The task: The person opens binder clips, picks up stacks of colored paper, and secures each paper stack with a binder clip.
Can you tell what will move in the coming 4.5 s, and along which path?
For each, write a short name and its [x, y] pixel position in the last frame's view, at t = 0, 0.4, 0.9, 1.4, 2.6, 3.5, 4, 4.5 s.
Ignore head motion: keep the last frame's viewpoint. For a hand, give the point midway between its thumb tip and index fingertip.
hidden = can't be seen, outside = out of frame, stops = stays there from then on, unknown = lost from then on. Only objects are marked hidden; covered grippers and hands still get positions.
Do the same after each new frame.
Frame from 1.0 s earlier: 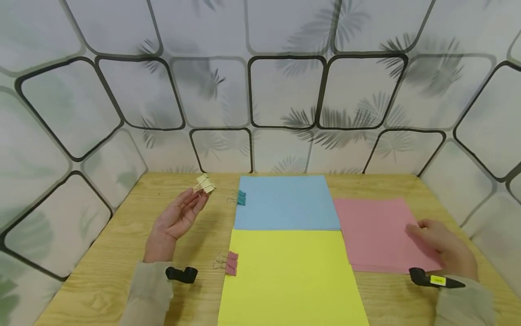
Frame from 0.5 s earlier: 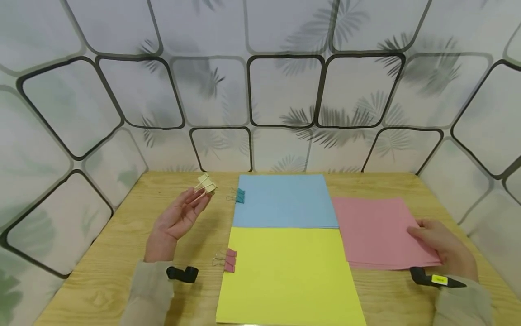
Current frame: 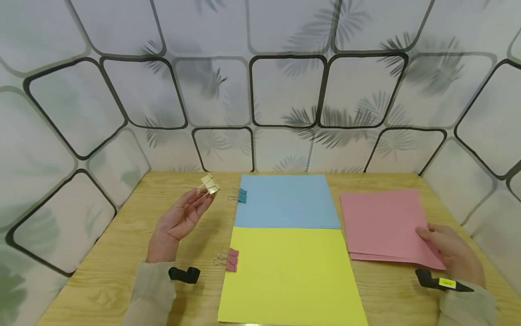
pale yellow binder clip: [210, 185] [210, 186] [214, 190] [222, 193] [248, 206] [253, 210] stops
pink paper stack: [385, 226] [386, 220] [376, 212] [359, 204] [317, 200] [296, 207] stops
left hand: [202, 189] [202, 190] [204, 193] [213, 197] [237, 206] [243, 210] stops

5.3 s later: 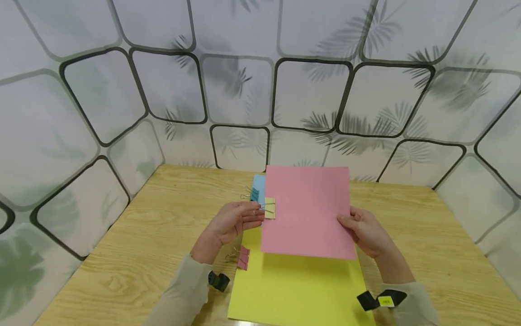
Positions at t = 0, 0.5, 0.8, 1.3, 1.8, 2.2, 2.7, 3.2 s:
pale yellow binder clip: [269, 208] [270, 209] [270, 210] [271, 210] [279, 209] [296, 211] [326, 215] [352, 219]
pink paper stack: [308, 211] [309, 211] [309, 212] [310, 212] [318, 211] [336, 212] [367, 216] [391, 223]
left hand: [260, 207] [261, 207] [261, 207] [262, 208] [268, 208] [286, 209] [313, 217] [336, 220]
right hand: [334, 214] [336, 213] [336, 214] [337, 214] [344, 211] [363, 210] [391, 217] [413, 226]

